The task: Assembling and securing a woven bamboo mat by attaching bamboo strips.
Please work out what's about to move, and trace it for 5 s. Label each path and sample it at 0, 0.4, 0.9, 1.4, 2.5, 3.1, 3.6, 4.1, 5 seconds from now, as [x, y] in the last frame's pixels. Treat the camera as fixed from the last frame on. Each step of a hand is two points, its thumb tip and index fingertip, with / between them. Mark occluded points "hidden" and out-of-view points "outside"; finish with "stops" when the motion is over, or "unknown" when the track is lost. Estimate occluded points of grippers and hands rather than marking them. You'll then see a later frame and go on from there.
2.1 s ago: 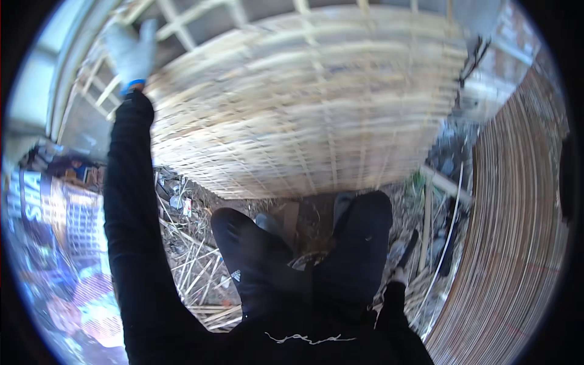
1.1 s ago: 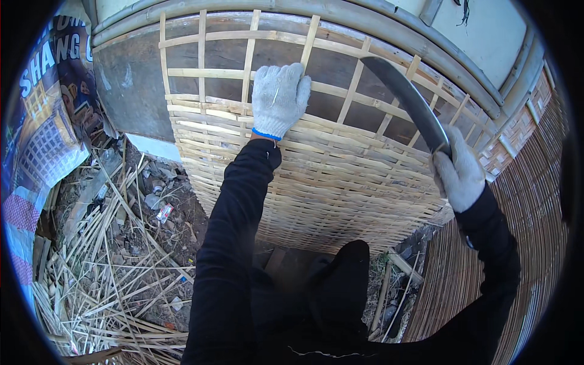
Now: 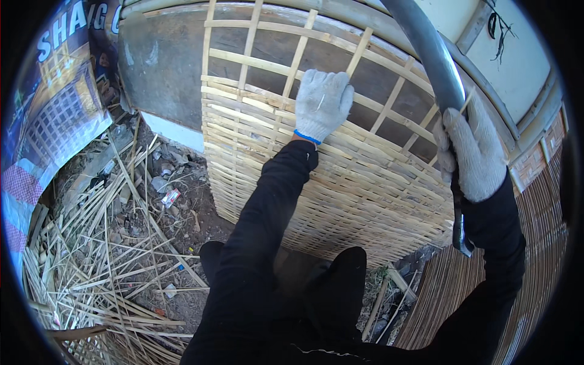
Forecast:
machete with a dark curved blade: [450, 100] [344, 90] [330, 95] [326, 104] [424, 163] [426, 168] [475, 164] [448, 184] [452, 183]
thin bamboo strip: [385, 111] [287, 74] [270, 76] [267, 82] [364, 116] [376, 124] [378, 124] [373, 128] [370, 130]
left hand: [348, 86]/[345, 85] [352, 97]/[346, 89] [353, 100]/[351, 93] [334, 96]/[334, 89] [342, 105]/[342, 102] [340, 108]/[341, 106] [340, 106]/[336, 107] [337, 104]/[332, 103] [336, 107]/[331, 104]
right hand: [450, 115]/[441, 101] [349, 100]/[344, 87] [346, 103]/[347, 95] [334, 110]/[329, 91] [440, 167]/[434, 157] [436, 179]/[433, 166] [469, 185]/[467, 172] [456, 200]/[458, 194] [454, 207]/[456, 201]

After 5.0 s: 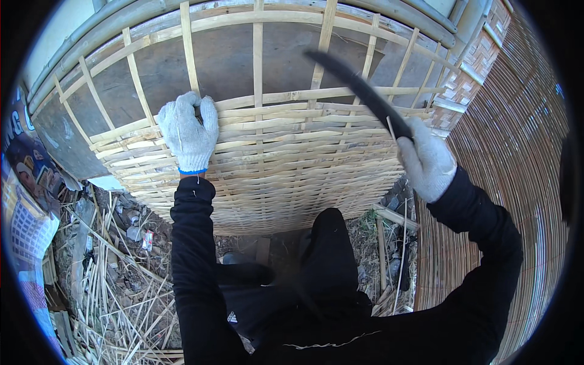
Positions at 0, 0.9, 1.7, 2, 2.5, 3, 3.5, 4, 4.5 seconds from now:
machete with a dark curved blade: [388, 117] [436, 140] [437, 134] [492, 114] [468, 124] [456, 131] [452, 139] [451, 129] [424, 138]
thin bamboo strip: [258, 99] [256, 99] [251, 104] [253, 103] [249, 103] [247, 101] [249, 102] stops
left hand: [207, 97]/[199, 98] [205, 97]/[198, 99] [201, 99]/[194, 105] [201, 99]/[195, 105] [198, 102]/[189, 102] [197, 101]/[188, 102] [198, 100]/[191, 109] stops
right hand: [401, 147]/[402, 137] [447, 158]/[446, 151] [451, 147]/[451, 143] [484, 136]/[482, 133] [465, 143]/[467, 142] [462, 147]/[462, 143] [463, 150]/[465, 148] [457, 152]/[458, 151] [434, 158]/[436, 157]

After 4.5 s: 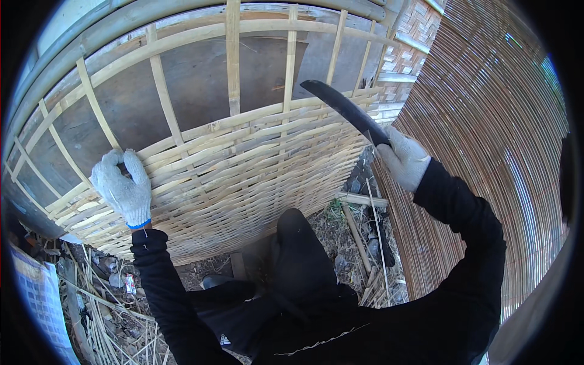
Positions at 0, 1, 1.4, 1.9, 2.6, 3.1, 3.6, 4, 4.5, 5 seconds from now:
machete with a dark curved blade: [368, 128] [316, 135] [308, 116] [253, 144] [209, 112] [168, 143] [66, 186] [80, 182] [77, 192] [171, 176]
thin bamboo strip: [178, 139] [181, 135] [184, 138] [181, 138] [173, 142] [154, 153] [100, 178] [120, 166] [150, 150] [186, 135]
left hand: [129, 148]/[123, 155] [132, 148]/[127, 153] [135, 148]/[131, 154] [139, 146]/[133, 152] [89, 174]/[86, 172] [87, 176]/[86, 175] [90, 171]/[90, 173] [93, 168]/[75, 164] [93, 172]/[83, 167] [87, 171]/[87, 170]
right hand: [383, 147]/[385, 145] [339, 158]/[339, 151] [318, 161]/[314, 151] [279, 165]/[273, 152] [226, 151]/[221, 136] [188, 164]/[186, 150] [78, 200]/[82, 195] [84, 186]/[84, 175] [85, 198]/[88, 187] [188, 185]/[186, 171]

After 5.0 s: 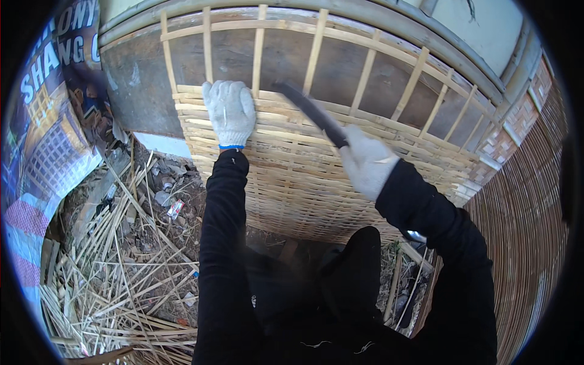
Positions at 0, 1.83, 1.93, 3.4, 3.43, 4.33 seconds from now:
machete with a dark curved blade: [333, 132] [344, 278] [351, 274] [352, 262] [354, 261] [476, 127]
thin bamboo strip: [374, 44] [362, 46] [362, 40] [355, 76] stops
left hand: [244, 90]/[242, 90] [347, 53]/[345, 29] [349, 53]/[342, 28] [345, 69]/[333, 73] [349, 70]/[338, 74] [347, 75]/[338, 76]
right hand: [345, 145]/[346, 136] [348, 291]/[347, 293] [351, 288]/[349, 290] [355, 274]/[354, 277] [357, 273]/[356, 276] [475, 146]/[477, 143]

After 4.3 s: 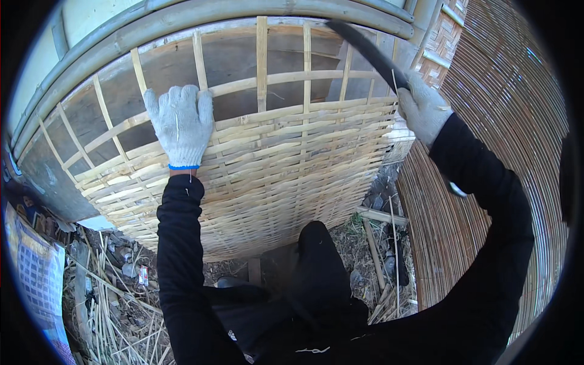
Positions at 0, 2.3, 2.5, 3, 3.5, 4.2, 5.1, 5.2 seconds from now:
machete with a dark curved blade: [394, 78] [180, 130] [183, 138] [166, 104] [146, 140] [268, 57] [376, 97] [369, 132]
thin bamboo strip: [212, 91] [162, 125] [154, 130] [165, 125] [188, 118] [228, 108] [224, 108] [213, 110]
left hand: [206, 90]/[198, 97] [215, 109]/[211, 100] [208, 116]/[206, 109] [221, 113]/[209, 100] [234, 120]/[227, 109] [221, 110]/[212, 115] [217, 113]/[207, 109] [215, 114]/[204, 109]
right hand: [401, 101]/[402, 96] [187, 135]/[199, 130] [187, 134]/[195, 127] [170, 123]/[179, 121] [157, 145]/[162, 134] [271, 70]/[270, 63] [380, 123]/[379, 115] [386, 143]/[383, 135]

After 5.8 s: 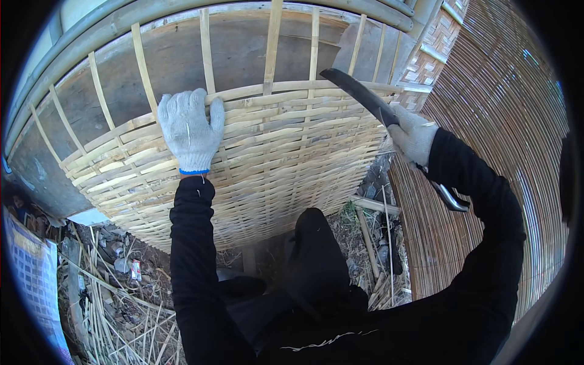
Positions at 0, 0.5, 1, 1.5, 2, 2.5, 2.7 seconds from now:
machete with a dark curved blade: [385, 113] [403, 82] [371, 94] [322, 105] [319, 112] [273, 75] [263, 79]
left hand: [215, 99]/[203, 93] [214, 99]/[202, 93] [214, 101]/[203, 95] [213, 102]/[202, 98] [200, 105]/[192, 95] [135, 116]/[134, 117] [139, 113]/[138, 115]
right hand: [395, 122]/[392, 116] [394, 107]/[391, 98] [373, 120]/[373, 116] [338, 114]/[338, 108] [335, 128]/[335, 118] [288, 106]/[284, 101] [269, 112]/[265, 105]

